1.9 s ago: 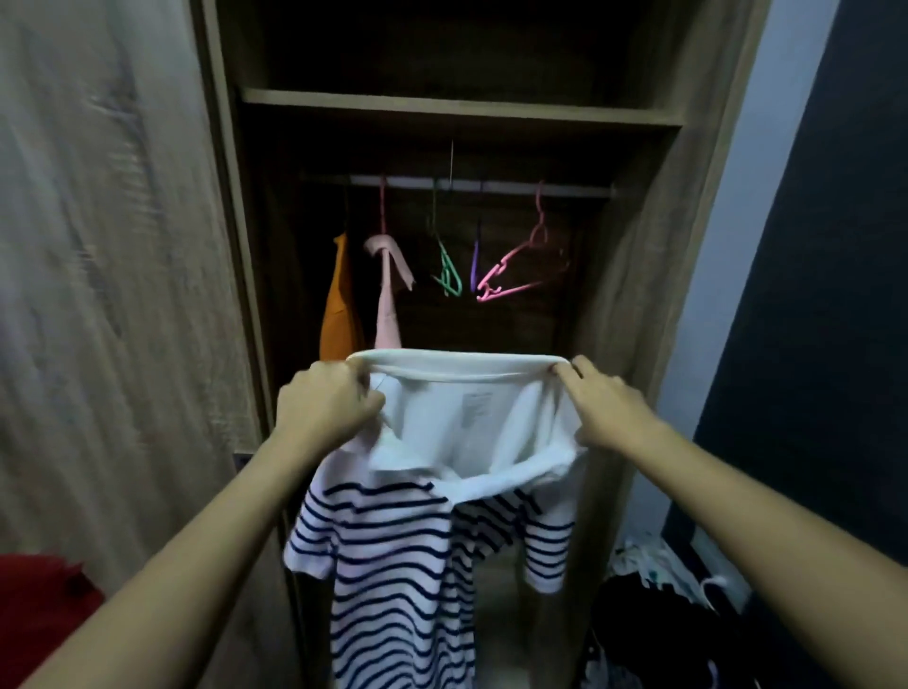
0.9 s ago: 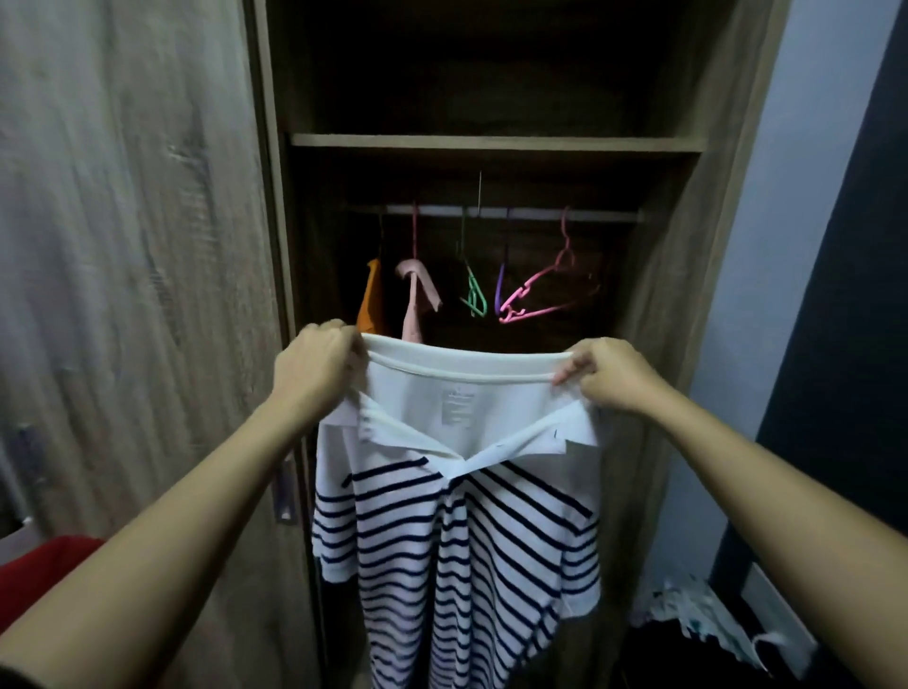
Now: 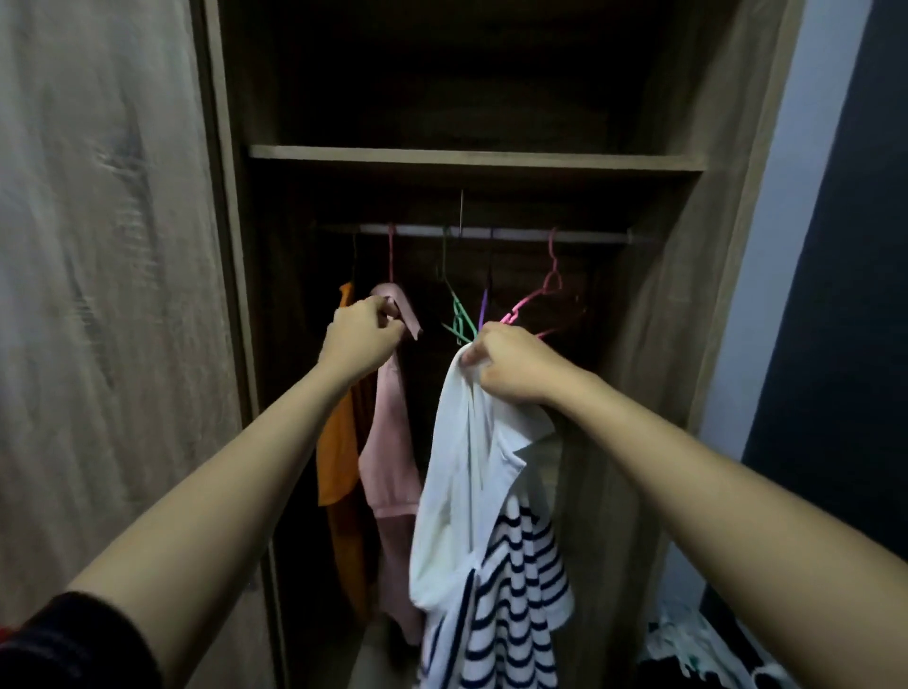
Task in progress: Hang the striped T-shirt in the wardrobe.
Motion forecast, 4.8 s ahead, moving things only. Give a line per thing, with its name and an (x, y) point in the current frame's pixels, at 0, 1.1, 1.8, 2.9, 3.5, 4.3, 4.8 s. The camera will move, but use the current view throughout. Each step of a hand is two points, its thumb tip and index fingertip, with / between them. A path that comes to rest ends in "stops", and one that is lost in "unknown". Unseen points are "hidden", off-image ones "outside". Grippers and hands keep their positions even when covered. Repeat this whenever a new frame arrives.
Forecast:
white and navy striped shirt: (490, 533) (487, 483) (485, 553) (521, 569) (516, 584) (456, 592) (438, 581)
green hanger: (458, 313) (449, 299) (362, 375) (399, 443) (478, 452) (457, 422) (451, 397)
left hand: (398, 321)/(402, 312) (462, 292)/(459, 290) (332, 387)/(332, 391) (377, 473)/(370, 458) (343, 580)/(368, 533) (363, 447)/(356, 450) (341, 412)/(330, 420)
right hand: (486, 372)/(462, 369) (521, 365)/(485, 345) (503, 399)/(489, 392) (430, 377)/(460, 385) (511, 406)/(526, 408) (509, 399)/(513, 399) (541, 395)/(557, 414)

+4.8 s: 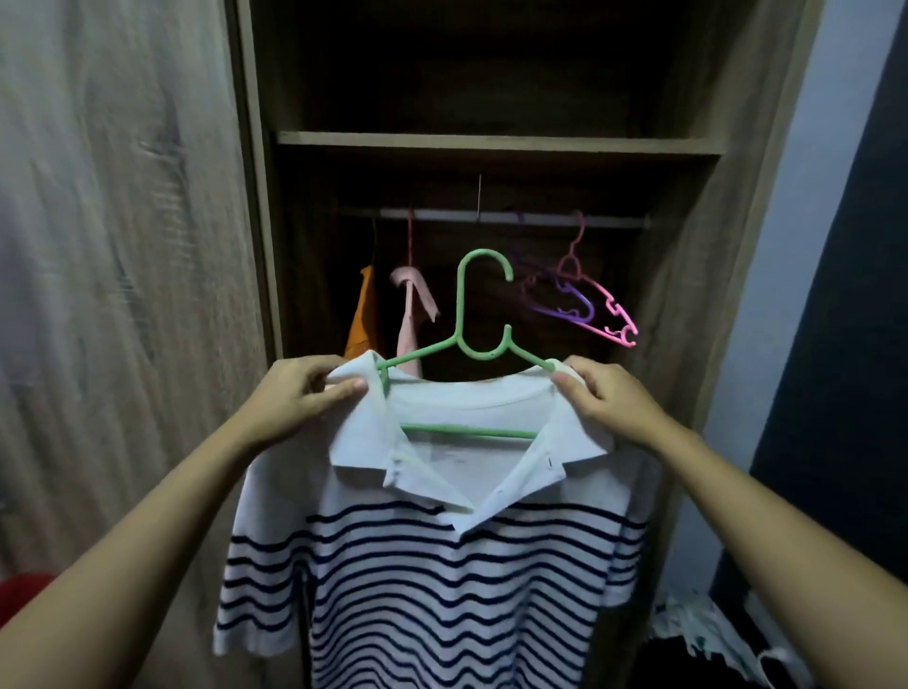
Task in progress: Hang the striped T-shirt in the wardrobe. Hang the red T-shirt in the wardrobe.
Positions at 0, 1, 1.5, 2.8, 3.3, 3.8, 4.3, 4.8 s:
white and navy striped shirt: (454, 540) (440, 531) (439, 506) (457, 373) (477, 381) (317, 567) stops
green hanger: (468, 372) (428, 338) (486, 321) (453, 255) (465, 228) hidden hidden hidden
red T-shirt with yellow-trimmed collar: (20, 594) (20, 594) (20, 594) (20, 594) (20, 594) (20, 594) (20, 594) outside
left hand: (367, 382)/(356, 391) (337, 364)/(322, 379) (434, 357)/(411, 362) (421, 318)/(414, 312) (431, 302)/(415, 287) (199, 454)/(191, 432) outside outside
right hand: (554, 371)/(569, 390) (560, 348)/(573, 349) (451, 311)/(439, 330) (454, 259)/(452, 258) (454, 245)/(457, 237) (215, 392)/(207, 396) (1, 605)/(8, 605) outside

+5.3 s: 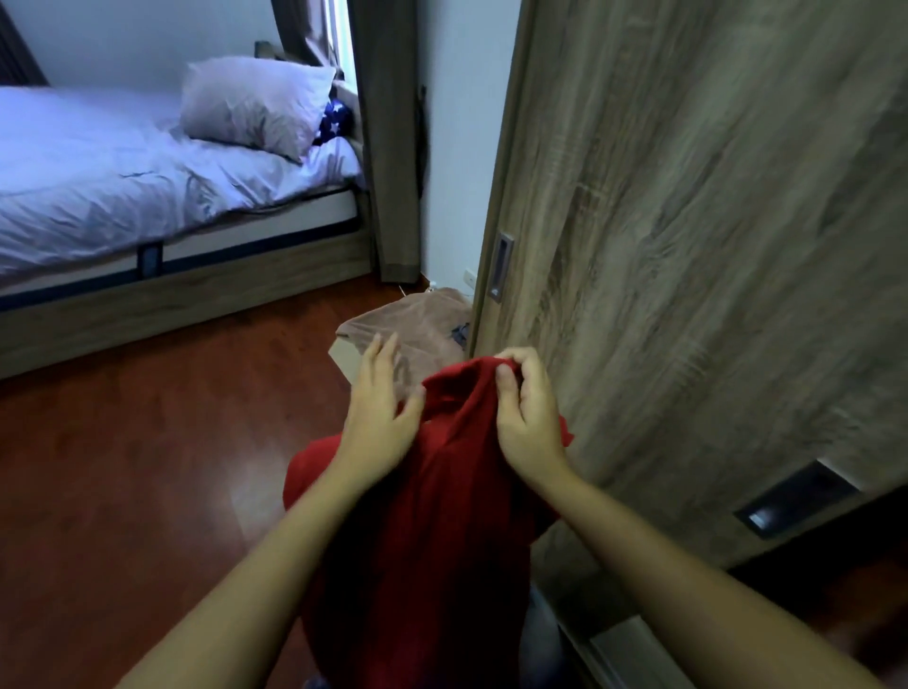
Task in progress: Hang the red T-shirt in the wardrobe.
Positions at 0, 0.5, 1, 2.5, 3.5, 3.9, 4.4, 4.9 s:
red T-shirt with yellow-trimmed collar: (433, 526) (484, 660) hidden hidden hidden hidden hidden hidden
left hand: (428, 388)/(406, 336) (565, 344)/(564, 323) (651, 630)/(681, 566) unknown
right hand: (501, 361)/(493, 362) (572, 480)/(607, 388) unknown

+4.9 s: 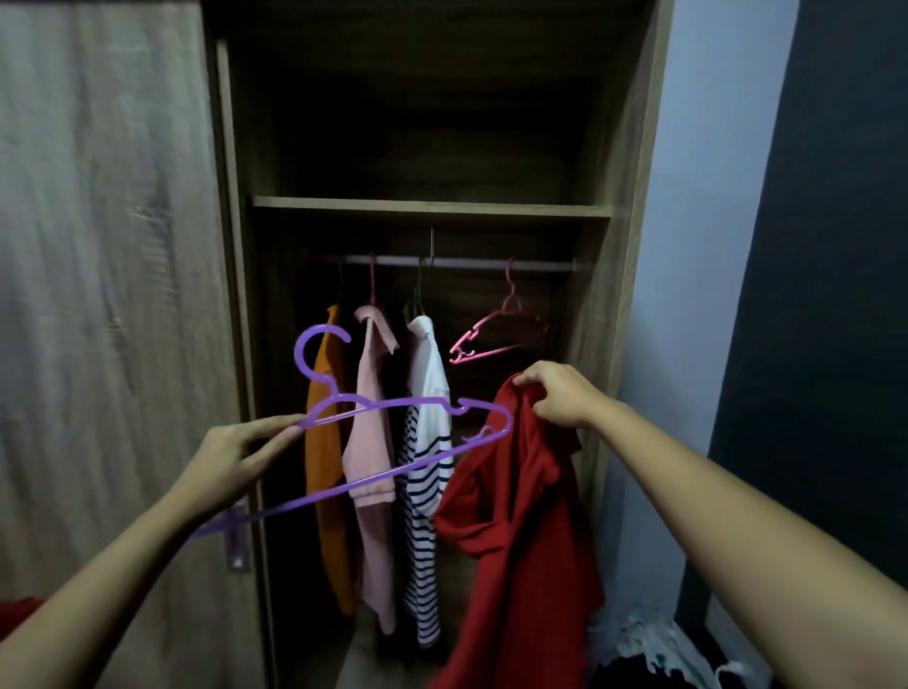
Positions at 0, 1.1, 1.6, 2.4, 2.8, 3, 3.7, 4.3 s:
red T-shirt with yellow-trimmed collar: (522, 547) (456, 494) (427, 554) (419, 536) (410, 535) (412, 532) (402, 528) (351, 548)
purple hanger: (355, 433) (323, 373) (424, 426) (429, 385) (413, 368) (414, 364) (411, 359) (378, 385)
left hand: (303, 433)/(324, 423) (384, 527)/(386, 503) (306, 466)/(307, 467) (342, 400)/(325, 404) (319, 380)/(305, 394) (321, 383)/(320, 375) (283, 378)/(312, 347) (332, 423)/(345, 421)
right hand: (536, 408)/(510, 385) (366, 340)/(403, 339) (454, 406)/(496, 415) (486, 373)/(504, 391) (537, 384)/(543, 383) (508, 375)/(515, 378) (506, 372)/(509, 372) (463, 386)/(464, 387)

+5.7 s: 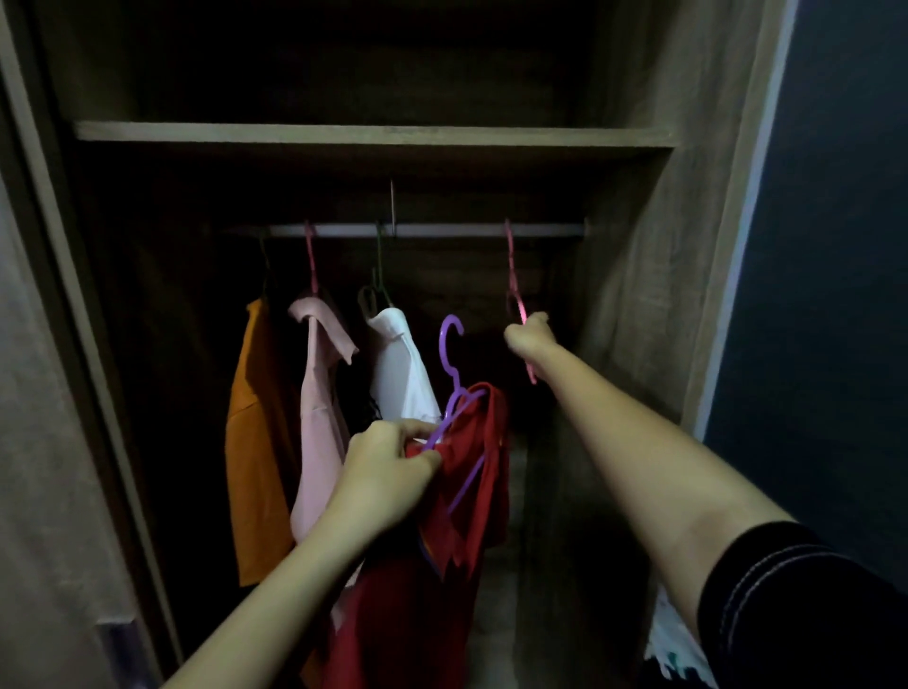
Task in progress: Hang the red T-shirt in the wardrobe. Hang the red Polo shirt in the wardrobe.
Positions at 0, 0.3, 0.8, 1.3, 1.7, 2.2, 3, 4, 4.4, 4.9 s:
red T-shirt with yellow-trimmed collar: (426, 561) (483, 495) (527, 409) (506, 427) (500, 426) (328, 536) stops
purple hanger: (458, 412) (480, 316) (440, 233) (432, 239) (434, 237) hidden hidden hidden hidden hidden
left hand: (439, 450)/(459, 436) (484, 343)/(493, 352) (463, 247)/(448, 257) (457, 287)/(441, 294) (424, 273)/(406, 271) outside outside outside outside outside
right hand: (513, 336)/(537, 323) (544, 330)/(546, 318) (560, 320)/(549, 306) (556, 329)/(548, 313) (495, 323)/(493, 289) outside/(24, 573) outside outside (5, 590)/outside (35, 666)/(78, 544)

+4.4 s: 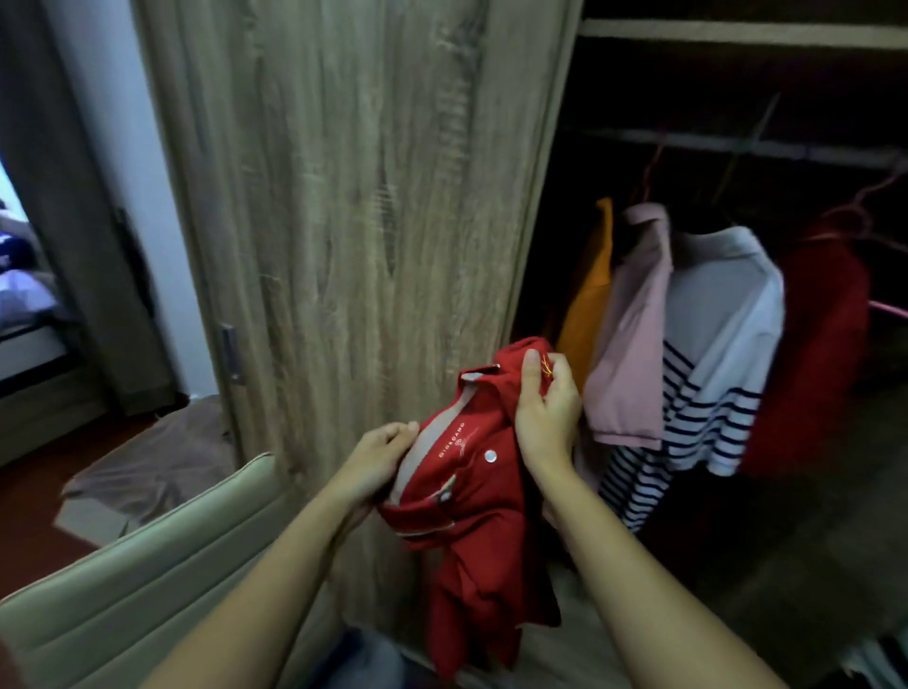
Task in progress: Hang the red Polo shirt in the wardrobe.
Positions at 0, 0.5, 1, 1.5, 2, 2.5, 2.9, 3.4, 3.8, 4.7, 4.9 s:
red polo shirt with white trim: (475, 504) (489, 547) (513, 515) (652, 514) (769, 559) outside outside outside outside (875, 608) (841, 629)
pink hanger: (872, 256) (872, 256) (872, 256) (872, 256) (872, 256) (872, 256) outside (864, 243) (901, 224) (796, 313) (669, 361)
left hand: (422, 428)/(431, 447) (539, 366)/(522, 361) (492, 282)/(470, 279) (490, 289)/(500, 281) (613, 337)/(631, 326) (846, 282)/(850, 294) outside outside outside (711, 308)/(733, 307) (582, 360)/(589, 352)
right hand: (533, 351)/(526, 368) (552, 398)/(568, 338) (621, 353)/(604, 346) (759, 331)/(716, 321) outside/(849, 359) outside outside outside outside outside outside

